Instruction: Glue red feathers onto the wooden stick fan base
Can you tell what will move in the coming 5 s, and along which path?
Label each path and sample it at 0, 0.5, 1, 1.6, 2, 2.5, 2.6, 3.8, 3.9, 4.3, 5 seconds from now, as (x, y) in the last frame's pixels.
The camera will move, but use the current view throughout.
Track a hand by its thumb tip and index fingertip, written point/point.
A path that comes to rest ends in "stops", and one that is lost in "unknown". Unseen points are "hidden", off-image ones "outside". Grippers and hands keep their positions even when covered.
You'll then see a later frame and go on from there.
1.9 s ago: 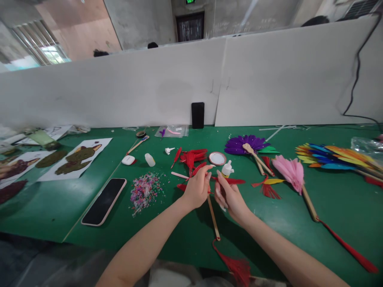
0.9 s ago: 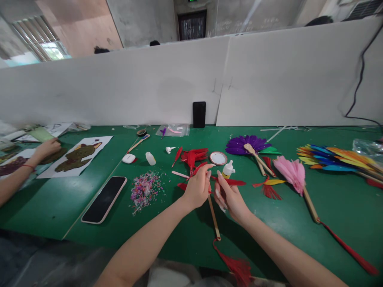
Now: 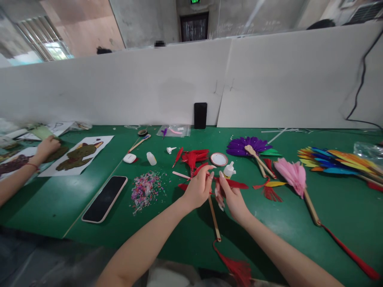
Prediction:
red feather: (234, 184) (234, 186) (234, 191) (235, 191) (233, 192) (228, 192) (228, 192) (228, 187) (228, 188) (227, 187) (224, 185)
left hand: (211, 176)/(214, 168) (209, 176)/(214, 169) (207, 174)/(213, 166) (213, 174)/(213, 178) (207, 171)/(212, 176) (211, 170)/(213, 174) (211, 170)/(213, 174) (208, 168)/(213, 173) (211, 170)/(214, 172) (211, 169)/(213, 173) (214, 170)/(214, 174)
right hand: (219, 175)/(218, 193) (220, 176)/(217, 193) (219, 180)/(218, 195) (221, 181)/(218, 191) (220, 182)/(217, 189) (219, 183)/(214, 180) (219, 183)/(214, 180) (221, 178)/(220, 191) (221, 179)/(220, 191) (221, 181)/(219, 189) (221, 183)/(219, 187)

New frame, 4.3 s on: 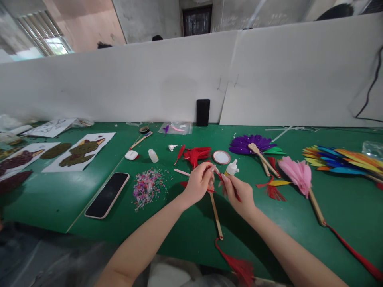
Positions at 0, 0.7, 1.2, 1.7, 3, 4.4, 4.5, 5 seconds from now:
red feather: (230, 186) (227, 183) (223, 179) (223, 179) (232, 185) (221, 191) stops
left hand: (214, 167)/(216, 171) (217, 168)/(217, 172) (212, 164)/(215, 173) (213, 164)/(213, 174) (190, 152)/(187, 164) (197, 170)/(203, 165) (197, 170)/(200, 163) (200, 170)/(202, 164)
right hand: (225, 179)/(222, 187) (224, 181)/(222, 185) (224, 180)/(223, 186) (224, 180)/(222, 186) (222, 176)/(225, 194) (212, 184)/(218, 202) stops

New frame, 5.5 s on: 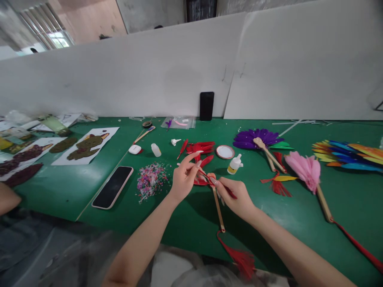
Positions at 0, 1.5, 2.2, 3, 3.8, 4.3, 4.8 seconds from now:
red feather: (221, 185) (222, 185) (221, 181) (226, 181) (234, 177) (222, 185) (219, 185)
left hand: (201, 164)/(200, 154) (199, 163)/(196, 157) (207, 170)/(206, 165) (207, 178)/(210, 169) (195, 160)/(196, 154) (207, 169)/(205, 162) (201, 167)/(207, 162)
right hand: (215, 182)/(224, 196) (219, 187)/(219, 192) (221, 182)/(221, 188) (219, 179)/(226, 193) (224, 175)/(228, 188) (218, 183)/(222, 189) (216, 185)/(220, 191)

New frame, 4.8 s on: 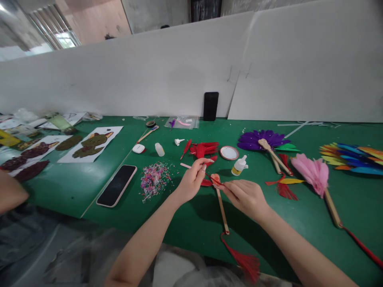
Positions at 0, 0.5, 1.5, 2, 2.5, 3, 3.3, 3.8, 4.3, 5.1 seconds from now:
wooden fan base with red tassel: (221, 203) (221, 203) (221, 203) (221, 203) (221, 203) (221, 203) (222, 200) (264, 225) (279, 243) (254, 224)
red feather: (224, 186) (224, 185) (225, 187) (222, 186) (219, 190) (216, 192) (209, 220) (244, 234) (255, 231) (234, 231)
left hand: (206, 167)/(211, 162) (210, 168)/(212, 162) (206, 165)/(209, 161) (211, 172)/(210, 163) (199, 167)/(202, 163) (179, 158)/(177, 155) (161, 167)/(161, 163) (216, 232)/(222, 209) (229, 192)/(226, 176) (183, 189)/(179, 175)
right hand: (221, 186)/(225, 192) (222, 186)/(225, 192) (222, 185)/(226, 193) (220, 186)/(228, 195) (218, 188)/(224, 197) (214, 193)/(215, 201) (205, 221)/(209, 227) (243, 238)/(247, 251) (258, 238)/(258, 251) (232, 234)/(242, 248)

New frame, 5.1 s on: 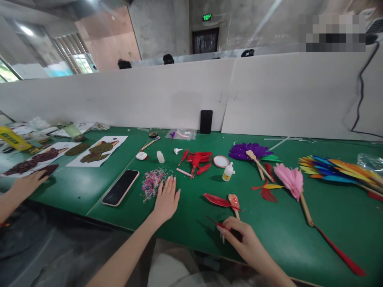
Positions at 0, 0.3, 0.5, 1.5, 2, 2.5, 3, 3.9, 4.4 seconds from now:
wooden fan base with red tassel: (238, 219) (238, 218) (238, 217) (238, 218) (226, 215) (219, 217) (218, 218) (218, 214) (218, 214)
red feather: (221, 226) (221, 225) (221, 225) (221, 225) (209, 220) (208, 211) (206, 214) (227, 206) (194, 176)
red feather: (203, 169) (203, 169) (203, 169) (196, 182) (201, 176) stops
thin pale pink stick: (185, 173) (185, 173) (188, 169) (199, 166) stops
left hand: (180, 191)/(177, 179) (185, 185)/(183, 176) (190, 180)/(188, 172) (185, 183)/(185, 171) (180, 157)/(185, 154) (170, 172)/(172, 162) (184, 182)/(178, 170) (180, 179)/(181, 173) (208, 186)/(207, 193)
right hand: (220, 227)/(228, 241) (220, 227)/(229, 240) (220, 226)/(229, 240) (220, 227)/(229, 241) (206, 221)/(214, 234) (206, 212)/(210, 224) (206, 217)/(211, 228) (224, 204)/(227, 220) (218, 199)/(219, 197)

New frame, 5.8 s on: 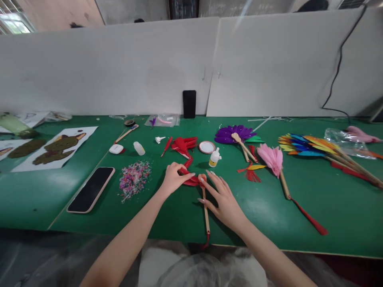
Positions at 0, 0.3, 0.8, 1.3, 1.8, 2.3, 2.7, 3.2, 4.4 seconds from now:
red feather: (188, 163) (188, 163) (188, 163) (188, 163) (188, 163) (188, 163) (186, 163) (178, 167) (186, 155)
left hand: (194, 173)/(187, 175) (185, 168)/(182, 172) (184, 169)/(183, 172) (182, 170)/(180, 173) (175, 163)/(173, 169) (189, 166)/(182, 166) (185, 166)/(181, 167) (175, 170)/(178, 166) (184, 150)/(180, 156)
right hand: (203, 198)/(200, 178) (204, 197)/(200, 180) (204, 197)/(199, 180) (204, 197)/(199, 181) (205, 196)/(199, 180) (205, 196)/(198, 181) (205, 198)/(199, 180) (210, 191)/(208, 173) (192, 162)/(189, 173)

